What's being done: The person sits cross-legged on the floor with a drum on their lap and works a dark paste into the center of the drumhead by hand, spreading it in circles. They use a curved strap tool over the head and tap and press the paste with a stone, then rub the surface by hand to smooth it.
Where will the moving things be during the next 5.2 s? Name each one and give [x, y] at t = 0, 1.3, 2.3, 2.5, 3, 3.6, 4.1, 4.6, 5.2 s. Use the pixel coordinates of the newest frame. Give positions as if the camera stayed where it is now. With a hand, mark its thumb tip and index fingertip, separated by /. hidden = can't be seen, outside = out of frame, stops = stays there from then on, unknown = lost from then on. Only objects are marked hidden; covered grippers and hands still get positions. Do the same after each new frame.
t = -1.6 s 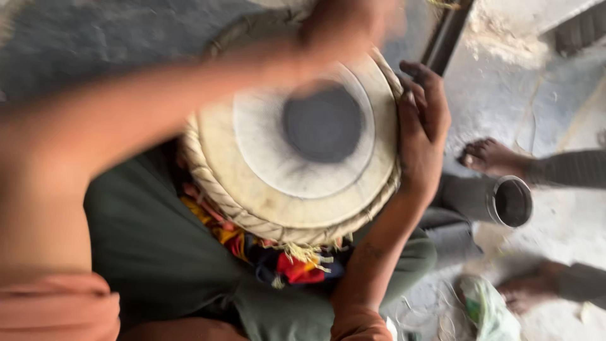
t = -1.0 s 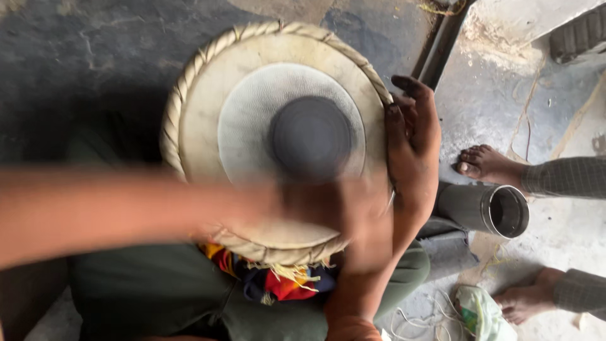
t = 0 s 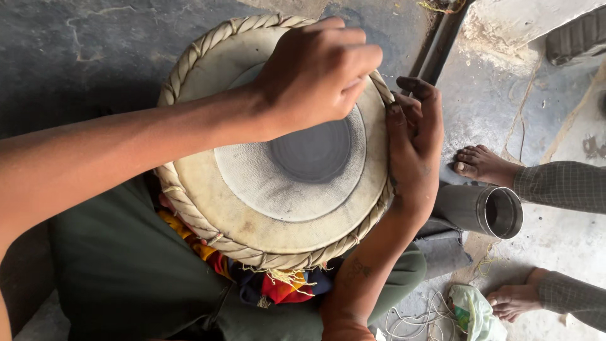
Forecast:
left hand: [342, 78]/[339, 89] [386, 89]/[358, 85] [387, 124]/[376, 118] [385, 249]/[380, 241] [420, 142]/[421, 138] [378, 96]/[386, 87] [379, 103]/[386, 89] [376, 104]/[382, 82] [391, 111]/[401, 86]

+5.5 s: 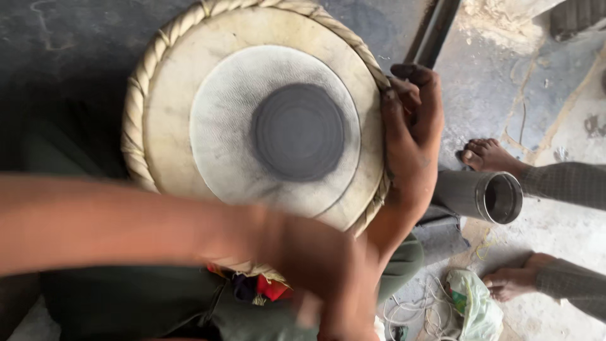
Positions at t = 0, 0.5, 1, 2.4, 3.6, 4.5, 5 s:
tabla drum with black center: [258, 128] [260, 129] [254, 133] [255, 141] [264, 129] [262, 123] [259, 120]
left hand: [378, 99]/[385, 79] [381, 90]/[381, 76] [379, 95]/[390, 71] [402, 100]/[412, 99] [381, 100]/[396, 89] unknown
right hand: [385, 96]/[398, 68] [384, 98]/[397, 71] [384, 97]/[397, 72] [379, 97]/[390, 77] [391, 95]/[412, 68] [386, 92]/[395, 78] [396, 94]/[412, 67]

